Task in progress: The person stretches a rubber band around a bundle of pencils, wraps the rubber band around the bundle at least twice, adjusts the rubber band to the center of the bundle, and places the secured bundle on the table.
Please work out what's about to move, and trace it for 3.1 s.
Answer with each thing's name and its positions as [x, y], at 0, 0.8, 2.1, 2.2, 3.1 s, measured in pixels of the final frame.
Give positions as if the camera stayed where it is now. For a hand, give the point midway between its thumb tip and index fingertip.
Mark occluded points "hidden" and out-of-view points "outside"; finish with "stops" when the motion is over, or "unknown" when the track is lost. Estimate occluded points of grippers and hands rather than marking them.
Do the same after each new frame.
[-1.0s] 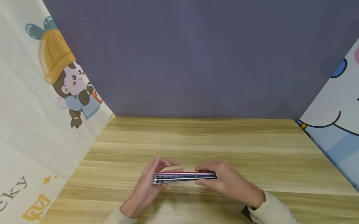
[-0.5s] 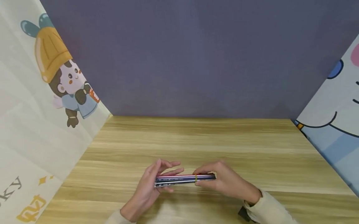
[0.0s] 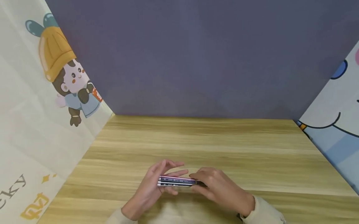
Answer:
bundle of pencils: [186, 182] [187, 181] [190, 186] [191, 186] [203, 173]
yellow rubber band: [196, 182] [194, 181] [192, 183] [192, 183] [200, 173]
left hand: [171, 165] [172, 167] [181, 170] [181, 169] [186, 158]
right hand: [191, 187] [193, 185] [189, 192] [190, 192] [212, 157]

